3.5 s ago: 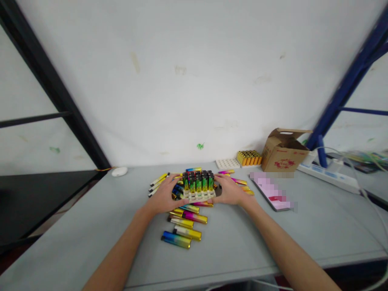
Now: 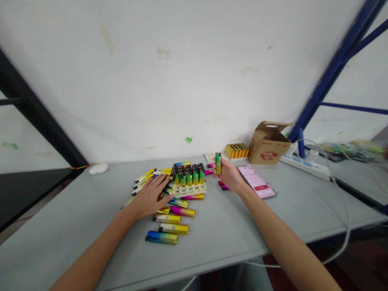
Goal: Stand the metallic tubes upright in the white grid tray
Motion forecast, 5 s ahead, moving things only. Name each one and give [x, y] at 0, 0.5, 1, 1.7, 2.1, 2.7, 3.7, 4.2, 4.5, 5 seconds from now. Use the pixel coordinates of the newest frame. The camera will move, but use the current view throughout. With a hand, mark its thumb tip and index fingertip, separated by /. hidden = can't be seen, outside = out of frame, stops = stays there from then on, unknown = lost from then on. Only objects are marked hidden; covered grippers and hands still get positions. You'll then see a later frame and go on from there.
green and gold metallic lighter: [218, 164] [225, 166] [221, 167] [220, 167] [211, 169] [188, 176] hidden hidden hidden hidden
left hand: [172, 195]/[171, 179] [180, 199]/[176, 178] [179, 200]/[175, 180] [179, 198]/[174, 179] [179, 198]/[177, 180] [181, 198]/[179, 180] [180, 198]/[178, 181] [177, 194]/[175, 179] [171, 190]/[170, 172] [165, 184]/[164, 177]
right hand: [219, 157]/[216, 162] [225, 156]/[226, 169] [220, 161]/[220, 168] [220, 162]/[219, 169] [208, 165]/[205, 168] [177, 179]/[174, 174] [184, 172]/[181, 163] [221, 161]/[217, 163] [220, 166]/[221, 172] [219, 164]/[219, 171]

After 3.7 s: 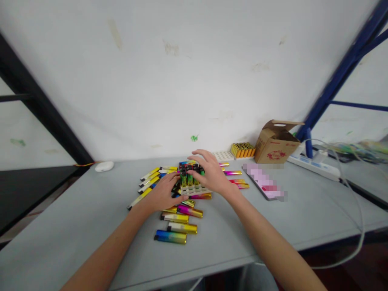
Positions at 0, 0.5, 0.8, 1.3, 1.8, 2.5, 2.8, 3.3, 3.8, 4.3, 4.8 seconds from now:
left hand: [187, 197]/[184, 179] [184, 193]/[181, 177] [178, 188]/[176, 170] [171, 182]/[169, 175] [171, 179]/[171, 175] [172, 182]/[171, 178] [171, 182]/[171, 178] [167, 179]/[169, 174] [164, 177]/[166, 173] stops
right hand: [192, 171]/[189, 161] [228, 160]/[224, 162] [226, 165]/[228, 171] [226, 163]/[226, 170] [227, 155]/[233, 168] [230, 154]/[234, 162] [227, 158]/[227, 164] [219, 172]/[214, 171] [219, 171]/[216, 170] stops

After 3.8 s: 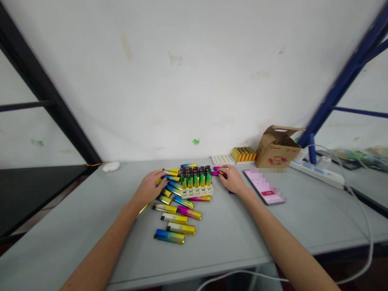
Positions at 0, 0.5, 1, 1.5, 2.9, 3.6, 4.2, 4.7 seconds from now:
white grid tray of lighters: [196, 183] [196, 183] [196, 183] [196, 183] [196, 183] [196, 182] [196, 178] [200, 156]
left hand: [166, 179]/[168, 174] [167, 179]/[169, 177] [167, 179]/[168, 176] [166, 179]/[169, 176] [170, 186]/[170, 182] [186, 197]/[183, 174] [186, 191]/[183, 174] [191, 169]/[190, 151]
right hand: [220, 174]/[217, 173] [220, 174]/[217, 173] [220, 174]/[217, 171] [219, 175]/[217, 173] [219, 175]/[217, 171] [203, 198]/[201, 174] [203, 193]/[202, 170] [207, 170]/[205, 152]

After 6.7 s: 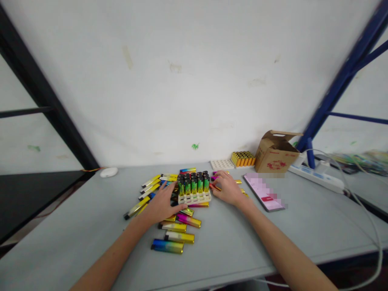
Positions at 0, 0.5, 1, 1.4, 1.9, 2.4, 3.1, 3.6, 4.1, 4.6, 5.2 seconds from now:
left hand: [186, 204]/[181, 183] [188, 202]/[184, 185] [186, 203]/[182, 184] [181, 201]/[177, 182] [181, 202]/[177, 183] [181, 196]/[177, 175] [167, 184]/[168, 177] [166, 188]/[167, 187] [166, 189]/[165, 188] [165, 191]/[165, 190] [169, 183]/[167, 182]
right hand: [214, 188]/[213, 187] [212, 186]/[214, 178] [213, 184]/[211, 181] [213, 184]/[212, 184] [213, 184]/[213, 183] [212, 184]/[213, 178] [216, 181]/[215, 176] [214, 184]/[215, 182] stops

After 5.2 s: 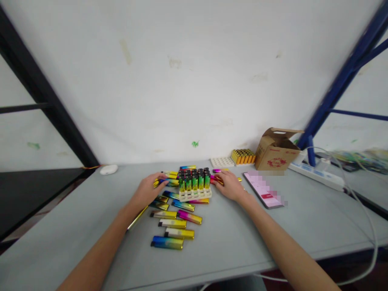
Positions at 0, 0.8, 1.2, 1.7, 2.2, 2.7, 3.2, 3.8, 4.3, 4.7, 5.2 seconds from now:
red and gold metallic lighter: [218, 182] [217, 180] [219, 171] [224, 167] [223, 173] [228, 173] [227, 173] [227, 172] [227, 171] [231, 165] [234, 166]
left hand: [168, 181]/[167, 179] [170, 182]/[169, 177] [167, 186]/[169, 185] [169, 186]/[171, 187] [171, 190]/[174, 184] [172, 190]/[174, 187] [172, 190]/[174, 186] [172, 189]/[174, 186] [172, 189]/[174, 187] [173, 184]/[175, 186] [172, 182]/[176, 180]
right hand: [213, 181]/[214, 179] [215, 180]/[213, 178] [218, 176]/[216, 172] [219, 169]/[223, 171] [220, 167]/[219, 176] [228, 163]/[229, 177] [226, 163]/[226, 176] [229, 158]/[225, 169] [226, 163]/[223, 171] [225, 168]/[225, 167] [224, 165]/[223, 166]

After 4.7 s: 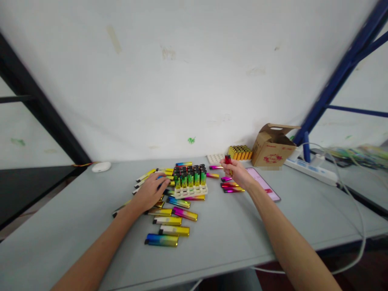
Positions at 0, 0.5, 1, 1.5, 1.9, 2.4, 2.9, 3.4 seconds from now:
red and gold metallic lighter: [228, 162] [231, 162] [222, 165] [216, 168] [213, 170] stops
left hand: [169, 181]/[170, 183] [167, 179]/[171, 177] [168, 179]/[170, 174] [169, 189]/[167, 188] [169, 186]/[169, 185] [168, 182]/[167, 181] [168, 181]/[167, 177] [167, 180]/[166, 177]

